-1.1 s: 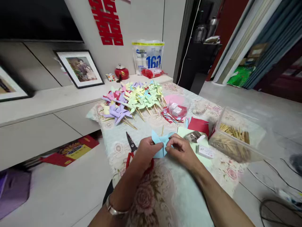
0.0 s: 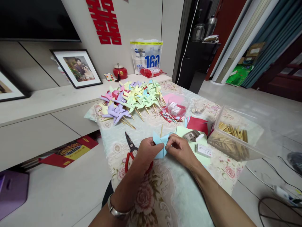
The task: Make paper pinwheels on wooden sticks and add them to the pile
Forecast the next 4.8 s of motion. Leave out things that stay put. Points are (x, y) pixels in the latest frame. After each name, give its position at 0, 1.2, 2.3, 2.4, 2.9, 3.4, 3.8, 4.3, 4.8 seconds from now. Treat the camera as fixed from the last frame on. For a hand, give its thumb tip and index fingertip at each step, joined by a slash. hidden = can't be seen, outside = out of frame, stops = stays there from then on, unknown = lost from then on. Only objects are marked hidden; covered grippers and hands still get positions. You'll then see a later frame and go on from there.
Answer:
light blue paper pinwheel: (160, 144) (159, 128) (163, 134) stops
small open cardboard pin box: (191, 136) (191, 136) (191, 136) (191, 136) (191, 136) (191, 136) (191, 136) (186, 133) (188, 132)
left hand: (167, 145)/(164, 145) (162, 129)/(159, 131) (166, 134)/(164, 132) stops
right hand: (168, 147)/(169, 149) (172, 139)/(171, 136) (189, 136)/(190, 134) (188, 136)/(189, 134) (189, 136)/(191, 134) (190, 137)/(187, 138) (190, 136)/(191, 139) (190, 140)/(191, 144) (199, 130)/(198, 134)

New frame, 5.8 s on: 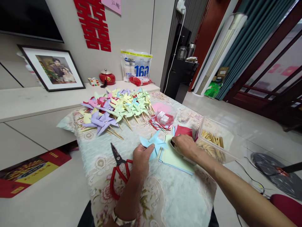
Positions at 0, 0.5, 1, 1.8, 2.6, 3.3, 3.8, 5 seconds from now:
light blue paper pinwheel: (154, 143) (146, 139) (141, 139) (139, 138) (142, 138) (143, 139) (147, 142) (150, 144)
left hand: (156, 144)/(155, 142) (148, 140)/(146, 143) (143, 140)/(141, 144) (141, 139)/(139, 143) (143, 140)/(140, 143) (146, 140)/(143, 142) (150, 142)/(148, 140) (154, 145)/(153, 146)
right hand: (177, 144)/(176, 145) (158, 152)/(158, 151) (147, 149)/(149, 152) (156, 143)/(154, 140) (157, 143)/(156, 141) (160, 141)/(159, 140) (159, 142)/(159, 143) (155, 144)/(155, 147)

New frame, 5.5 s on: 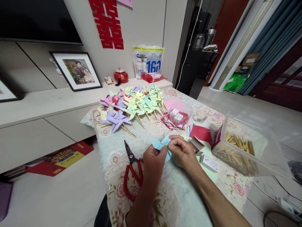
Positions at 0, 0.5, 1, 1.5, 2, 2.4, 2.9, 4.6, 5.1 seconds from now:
right hand: (169, 146)/(169, 149) (169, 145)/(169, 149) (168, 146)/(169, 148) (168, 146)/(170, 130) (168, 146)/(170, 132) (168, 147)/(170, 134) (169, 146)/(170, 135) (237, 146)/(236, 146) (218, 131)/(219, 131)

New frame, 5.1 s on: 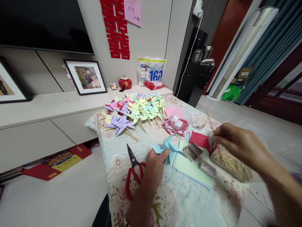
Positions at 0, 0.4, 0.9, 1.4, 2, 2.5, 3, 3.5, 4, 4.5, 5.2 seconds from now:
light blue paper pinwheel: (168, 149) (165, 146) (169, 150) (179, 145) (174, 182) (170, 200) (182, 165) (184, 161) (183, 157) (188, 157) (188, 156)
wooden stick: (212, 131) (167, 160) (164, 167) (167, 161) (170, 161) (164, 161) (164, 166) (168, 162) (175, 153) (177, 153) (169, 166)
left hand: (171, 149)/(169, 146) (166, 146)/(164, 146) (169, 151)/(169, 150) (167, 148)/(168, 145) (158, 145)/(163, 149) (164, 145)/(163, 141) (168, 148)/(166, 142) (174, 152)/(172, 147) (175, 154)/(176, 147) (179, 156)/(179, 149) (179, 159)/(180, 151)
right hand: (214, 138)/(215, 137) (164, 154)/(167, 152) (171, 153)/(172, 151) (180, 148)/(181, 147) (177, 185)/(170, 180) (174, 204)/(171, 198) (185, 164)/(181, 162) (184, 160)/(182, 160) (183, 153)/(180, 155) (183, 152)/(182, 155) (184, 153)/(182, 154)

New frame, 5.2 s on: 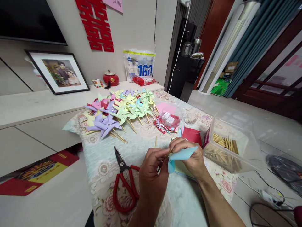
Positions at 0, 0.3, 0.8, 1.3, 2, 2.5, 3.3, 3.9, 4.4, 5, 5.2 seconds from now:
light blue paper pinwheel: (179, 156) (179, 156) (181, 155) (184, 157) (179, 157) (179, 157) (174, 153) (159, 143) (156, 143) (158, 144) (159, 144)
wooden stick: (159, 169) (159, 168) (159, 169) (154, 174) (143, 181) (142, 183) (155, 179) (163, 177) (162, 178) (164, 179) (164, 179)
left hand: (170, 160)/(171, 151) (169, 160)/(171, 151) (171, 162)/(175, 153) (170, 162)/(178, 154) (163, 164)/(172, 155) (164, 164)/(172, 157) (171, 160)/(172, 155) (164, 152)/(159, 149) (163, 152)/(159, 149) (166, 152)/(162, 148) (167, 152)/(163, 147)
right hand: (174, 153)/(173, 155) (175, 155)/(172, 154) (179, 156)/(175, 155) (181, 155)/(178, 155) (178, 153)/(173, 151) (177, 151)/(172, 152) (177, 148)/(174, 142) (176, 139)/(172, 137) (164, 148)/(161, 141) (167, 147)/(164, 142) (167, 147)/(164, 143)

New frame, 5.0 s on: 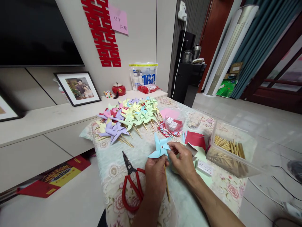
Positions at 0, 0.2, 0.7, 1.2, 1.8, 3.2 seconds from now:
light blue paper pinwheel: (161, 148) (162, 147) (161, 147) (168, 150) (147, 143) (152, 112)
wooden stick: (167, 180) (167, 180) (166, 179) (166, 182) (157, 167) (159, 135)
small metal pin: (162, 147) (163, 146) (161, 146) (168, 149) (147, 142) (152, 111)
left hand: (168, 154)/(165, 151) (169, 154)/(166, 150) (167, 155)/(162, 152) (173, 158)/(168, 155) (154, 150)/(150, 151) (160, 153)/(158, 148)
right hand: (170, 150)/(167, 145) (169, 150)/(167, 147) (172, 147)/(170, 142) (174, 145)/(169, 143) (164, 157)/(166, 162) (156, 140)/(162, 142)

